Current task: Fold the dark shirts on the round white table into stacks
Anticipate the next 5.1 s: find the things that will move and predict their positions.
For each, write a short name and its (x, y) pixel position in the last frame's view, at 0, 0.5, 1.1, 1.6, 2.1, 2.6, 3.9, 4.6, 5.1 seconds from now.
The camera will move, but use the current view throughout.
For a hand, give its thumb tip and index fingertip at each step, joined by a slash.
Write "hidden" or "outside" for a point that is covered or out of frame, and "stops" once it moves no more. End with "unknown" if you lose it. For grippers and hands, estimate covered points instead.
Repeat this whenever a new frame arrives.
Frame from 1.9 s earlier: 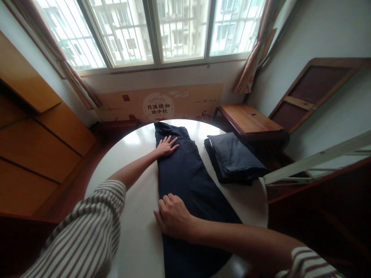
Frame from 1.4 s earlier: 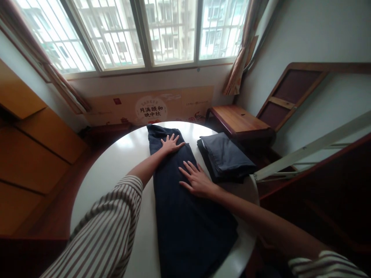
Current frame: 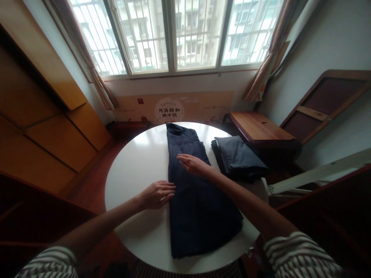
navy blue trousers: (195, 187) (195, 187) (195, 187) (195, 187) (195, 187) (195, 187) (187, 194) (178, 184) (183, 164)
left hand: (172, 194)/(178, 194) (177, 148)/(179, 144) (197, 145)/(193, 140) (197, 137)/(197, 134) (182, 136)/(181, 132) (183, 130)/(183, 127) (159, 232)/(155, 244) (149, 165)/(152, 162) (167, 139)/(165, 138)
right hand: (179, 164)/(177, 160) (164, 169)/(166, 158) (164, 204)/(164, 181) (170, 185)/(168, 177) (186, 150)/(190, 143) (187, 181)/(191, 167) (237, 267)/(216, 239) (207, 172)/(204, 170) (197, 142)/(197, 140)

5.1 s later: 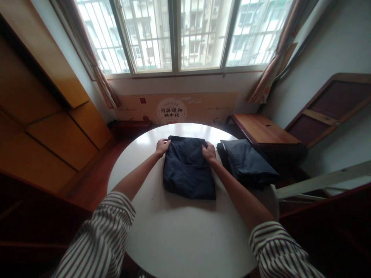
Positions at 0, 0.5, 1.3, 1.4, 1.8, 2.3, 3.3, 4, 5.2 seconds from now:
navy blue trousers: (188, 168) (188, 167) (188, 167) (188, 167) (188, 167) (188, 167) (187, 170) (188, 190) (186, 208)
left hand: (171, 140)/(169, 140) (181, 165)/(180, 157) (172, 188)/(168, 175) (173, 186)/(169, 173) (171, 187)/(170, 174) (168, 191)/(168, 182) (158, 193)/(173, 192) (161, 223)/(170, 216) (153, 245)/(168, 224)
right hand: (202, 145)/(202, 143) (185, 153)/(187, 146) (197, 196)/(190, 185) (197, 194)/(190, 186) (198, 194)/(190, 186) (198, 195)/(190, 189) (209, 198)/(199, 191) (226, 223)/(214, 217) (215, 228)/(199, 221)

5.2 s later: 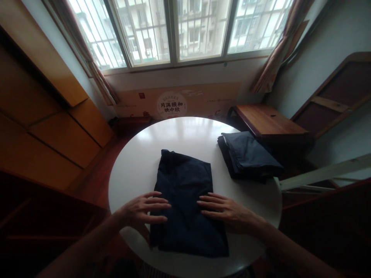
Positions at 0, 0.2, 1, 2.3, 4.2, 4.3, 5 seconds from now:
navy blue trousers: (185, 202) (185, 202) (187, 167) (183, 171) (190, 182) stops
left hand: (154, 239)/(168, 219) (151, 224)/(170, 208) (164, 176)/(164, 183) (171, 160)/(171, 153) (181, 175)/(173, 150) (181, 174)/(175, 150) (179, 153)/(178, 146)
right hand: (216, 221)/(200, 215) (216, 221)/(198, 213) (206, 168)/(201, 172) (191, 168)/(195, 157) unknown

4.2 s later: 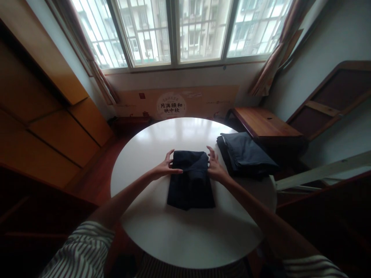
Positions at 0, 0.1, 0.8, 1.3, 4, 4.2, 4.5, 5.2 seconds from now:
navy blue trousers: (191, 179) (191, 179) (190, 179) (190, 179) (248, 147) stops
left hand: (182, 172)/(173, 148) (182, 171)/(176, 149) (179, 151)/(178, 145) (206, 159)/(203, 155) (249, 154)/(228, 142) (245, 154)/(227, 142) (247, 165)/(243, 153) (263, 163)/(259, 155)

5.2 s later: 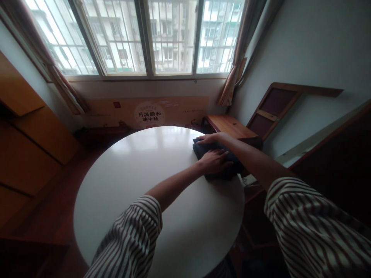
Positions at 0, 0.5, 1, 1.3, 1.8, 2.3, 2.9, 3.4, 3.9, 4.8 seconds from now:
navy blue trousers: (217, 152) (217, 152) (217, 152) (217, 152) (217, 152) (217, 152) (217, 152) (217, 152) (217, 152) (173, 189)
left hand: (230, 165)/(227, 158) (234, 184)/(240, 181) (158, 171)/(159, 177) (161, 180)/(162, 165) unknown
right hand: (197, 144)/(196, 139) (193, 137)/(196, 139) (178, 171)/(177, 175) (173, 183)/(172, 166) (173, 194)/(172, 166) (172, 194)/(172, 167) (172, 193)/(173, 168) (178, 176)/(184, 181) (209, 165)/(209, 159) (186, 173)/(190, 182)

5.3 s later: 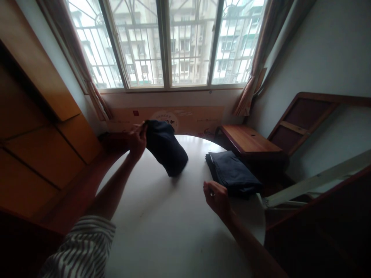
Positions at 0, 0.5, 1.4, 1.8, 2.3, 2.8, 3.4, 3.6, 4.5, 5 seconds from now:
slate gray shorts: (233, 171) (233, 171) (185, 194) (152, 115) (156, 166) (156, 166) (156, 166) (156, 166) (156, 166) hidden
black garment with white marks: hidden hidden (232, 172) (232, 172) (222, 169) (185, 198) (145, 131) (140, 159) (140, 159) hidden
plain black garment: hidden hidden hidden hidden (231, 173) (231, 173) (231, 173) (227, 173) (183, 157) (155, 165)
right hand: (204, 185)/(209, 196) (220, 176)/(227, 171) (213, 177)/(211, 185) (219, 175)/(228, 170) (208, 181)/(204, 177) (210, 177)/(211, 188) (220, 181)/(222, 183) (214, 175)/(210, 176) (220, 176)/(217, 189) (211, 176)/(213, 191)

